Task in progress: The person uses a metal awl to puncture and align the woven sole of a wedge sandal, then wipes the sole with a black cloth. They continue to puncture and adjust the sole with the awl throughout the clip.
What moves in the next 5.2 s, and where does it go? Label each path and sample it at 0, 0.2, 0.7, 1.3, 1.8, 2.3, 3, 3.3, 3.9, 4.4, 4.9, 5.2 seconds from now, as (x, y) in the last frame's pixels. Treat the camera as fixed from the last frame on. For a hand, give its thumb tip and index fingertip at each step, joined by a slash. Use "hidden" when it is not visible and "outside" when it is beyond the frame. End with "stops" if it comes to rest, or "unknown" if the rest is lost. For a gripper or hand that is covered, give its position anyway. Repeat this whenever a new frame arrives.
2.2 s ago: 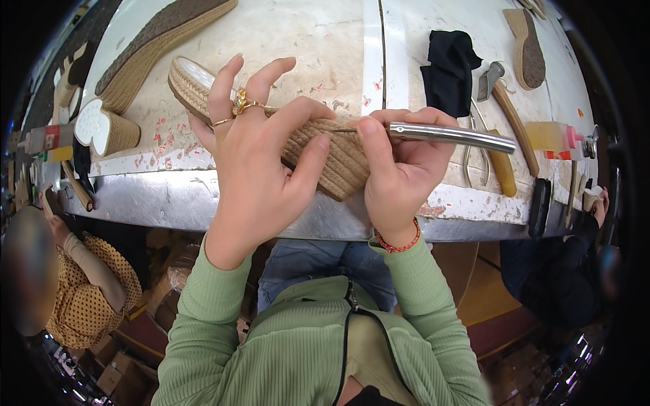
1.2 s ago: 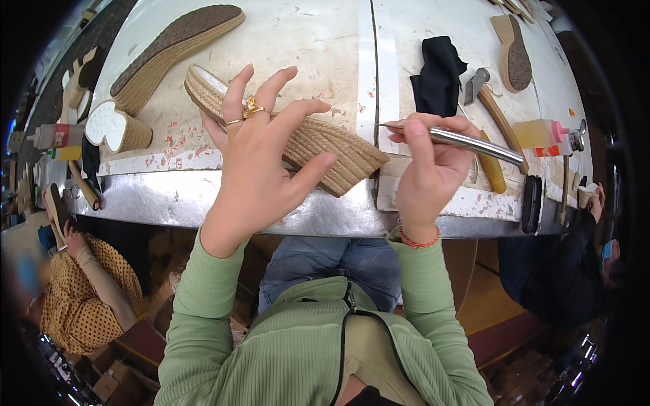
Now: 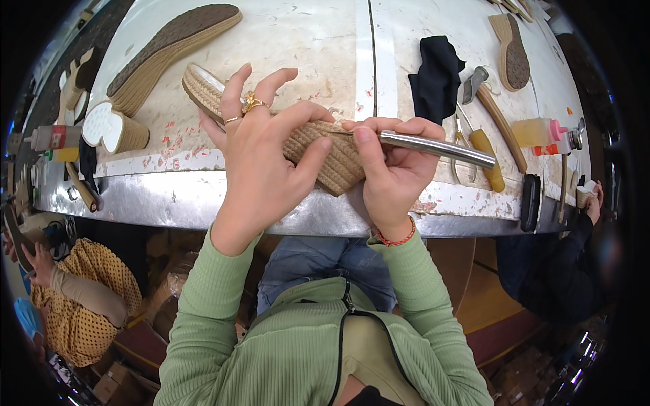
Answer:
woven jute wedge sole: (297, 139) (296, 140) (299, 141) (302, 140) (283, 129) (284, 129) (286, 129) stops
steel-handled awl: (418, 145) (416, 155) (422, 150) (424, 146) (407, 133) (412, 143) (413, 143) (413, 144) (411, 139) (412, 143) (439, 115) (388, 94)
right hand: (357, 134)/(398, 122) (355, 138)/(399, 128) (361, 137)/(403, 126) (370, 135)/(407, 125) (340, 129)/(370, 112) (343, 133)/(378, 121) (347, 132)/(385, 121) (347, 129)/(382, 121) (347, 128)/(383, 118) (347, 130)/(382, 122) (372, 107)/(399, 97) (307, 107)/(326, 93)

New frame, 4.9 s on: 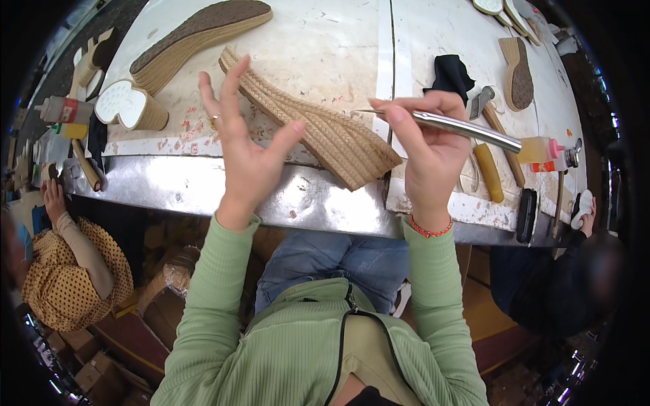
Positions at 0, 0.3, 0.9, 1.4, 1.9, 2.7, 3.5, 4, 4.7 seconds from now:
woven jute wedge sole: (311, 124) (309, 124) (308, 122) (307, 121) (311, 123) (294, 107) (315, 126) (306, 119) (297, 111)
steel-handled awl: (445, 123) (397, 101) (396, 92) (393, 76) (476, 90) (364, 110) (418, 126) stops
wooden-handled awl: (483, 158) (483, 158) (483, 158) (483, 158) (483, 158) (483, 158) (482, 151) (451, 160) (325, 147)
left hand: (306, 125)/(253, 62) (296, 116)/(251, 57) (299, 118)/(251, 59) (309, 115)/(250, 61) (276, 105)/(244, 49) (272, 101)/(252, 52) (265, 96)/(230, 50) (272, 106)/(242, 51) (282, 103)/(246, 48)
right hand: (387, 109)/(411, 101) (329, 102)/(348, 92) (328, 96)/(347, 89) (339, 85)/(357, 75) (435, 75)/(444, 69) (299, 95)/(320, 82) (475, 164)/(490, 153) (453, 183)/(456, 139) (354, 176)/(342, 136)

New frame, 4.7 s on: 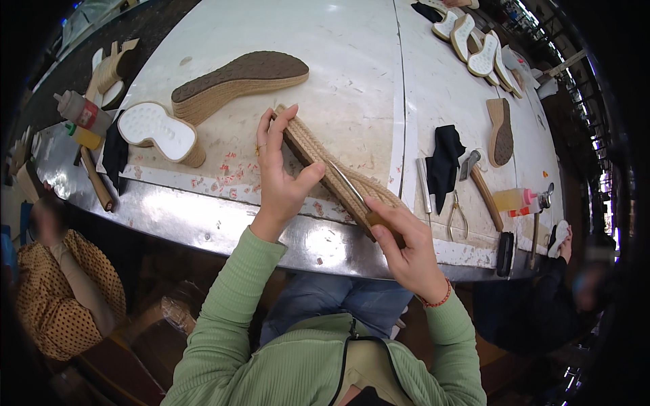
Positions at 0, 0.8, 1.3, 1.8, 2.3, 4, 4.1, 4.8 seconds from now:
woven jute wedge sole: (333, 175) (331, 174) (330, 175) (341, 178) (343, 177) (346, 182) (346, 182) (345, 176)
wooden-handled awl: (368, 210) (365, 193) (378, 214) (336, 218) (354, 220) (356, 230) (356, 229) (354, 219)
left hand: (321, 166)/(294, 110) (326, 175)/(289, 103) (326, 174)/(284, 101) (329, 176)/(296, 111) (319, 163)/(296, 112) stops
right hand: (375, 231)/(369, 199) (386, 225)/(372, 192) (389, 211)/(364, 202) (330, 243)/(341, 204) (357, 235)/(353, 201) (354, 242)/(352, 210) (356, 242)/(353, 209) (355, 234)/(354, 198)

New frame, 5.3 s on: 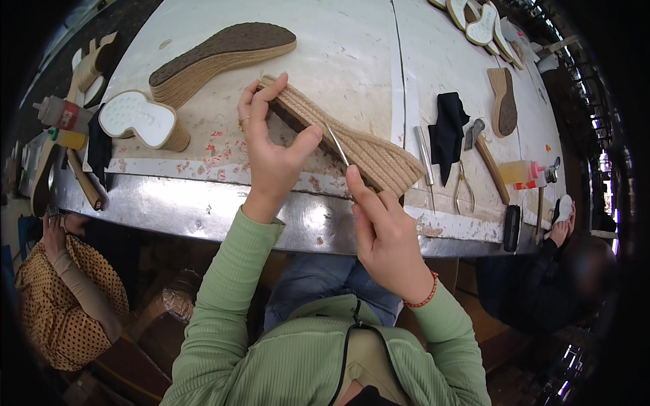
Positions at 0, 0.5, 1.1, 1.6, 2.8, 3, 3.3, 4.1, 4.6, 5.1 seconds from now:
wooden-handled awl: (350, 179) (344, 190) (351, 199) (350, 204) (360, 197) (368, 192) (390, 190) (381, 204) (483, 178) (485, 173)
left hand: (315, 130)/(286, 82) (314, 128)/(286, 80) (319, 132)/(292, 85) (318, 133)/(291, 90) (323, 128)/(293, 85) (321, 129)/(295, 85) (327, 137)/(299, 79) (314, 119)/(300, 83) (311, 122)/(293, 86) (315, 132)/(293, 79)
right hand: (357, 211)/(351, 170) (341, 209)/(343, 171) (352, 215)/(347, 180) (358, 212)/(344, 181) (363, 204)/(349, 172) (370, 198)/(352, 168) (397, 175)/(365, 160) (386, 212)/(377, 176) (476, 183)/(487, 159) (485, 174)/(493, 162)

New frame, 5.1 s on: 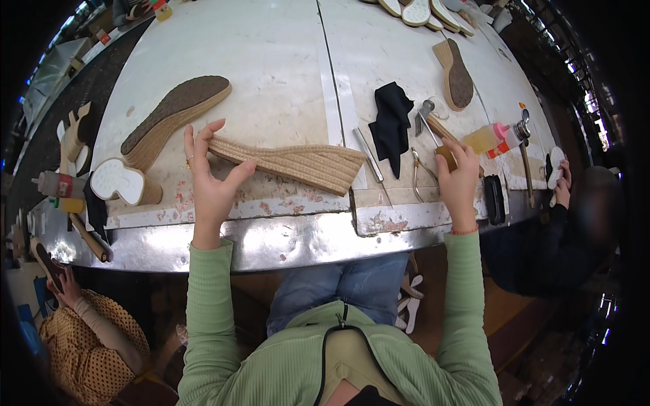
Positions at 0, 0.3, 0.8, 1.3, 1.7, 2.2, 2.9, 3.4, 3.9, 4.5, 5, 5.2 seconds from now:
woven jute wedge sole: (289, 163) (293, 163) (273, 164) (264, 161) (263, 163) (263, 161) (259, 163) (261, 164) (269, 165) (288, 164) (295, 173) (294, 177)
steel-handled awl: (372, 162) (372, 166) (344, 149) (319, 163) (311, 187) (317, 179) (316, 183) (318, 183) (336, 154) (462, 183) (428, 172) (390, 169)
left hand: (252, 164)/(224, 124) (270, 180)/(253, 147) (252, 162)/(236, 135) (252, 162)/(236, 140) (250, 164)/(237, 141) (251, 163)/(237, 141) (250, 165)/(235, 142) (251, 160)/(234, 141) (257, 158)/(232, 142) (246, 155)/(225, 126) (317, 179)/(304, 157) (321, 182)/(308, 162)
right hand: (445, 152)/(449, 138) (390, 191)/(391, 172) (295, 155)/(306, 149) (274, 161)/(283, 156) (274, 169)/(285, 169) (274, 169)/(287, 168) (272, 169)/(283, 170) (273, 168)/(283, 170) (288, 152)/(300, 151) (433, 167)/(446, 157) (388, 168)/(397, 163) (345, 170)/(355, 162)

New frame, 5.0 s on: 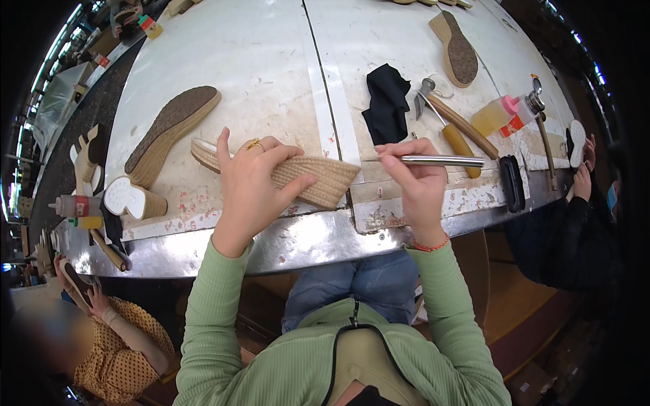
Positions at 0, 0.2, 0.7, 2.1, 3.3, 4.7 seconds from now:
woven jute wedge sole: (287, 174) (287, 178) (286, 178) (284, 176) (296, 181) (305, 177)
steel-handled awl: (427, 160) (384, 161) (376, 164) (374, 159) (373, 164) (414, 172)
left hand: (311, 178)/(296, 156) (314, 180)/(299, 161) (315, 180)/(301, 162) (297, 165)/(302, 160) (287, 161)/(304, 161) (336, 180)/(329, 158)
right hand: (386, 159)/(395, 152) (338, 166)/(348, 156) (331, 166)/(347, 156) (330, 161)/(349, 150) (328, 167)/(346, 156) (375, 165)/(388, 159)

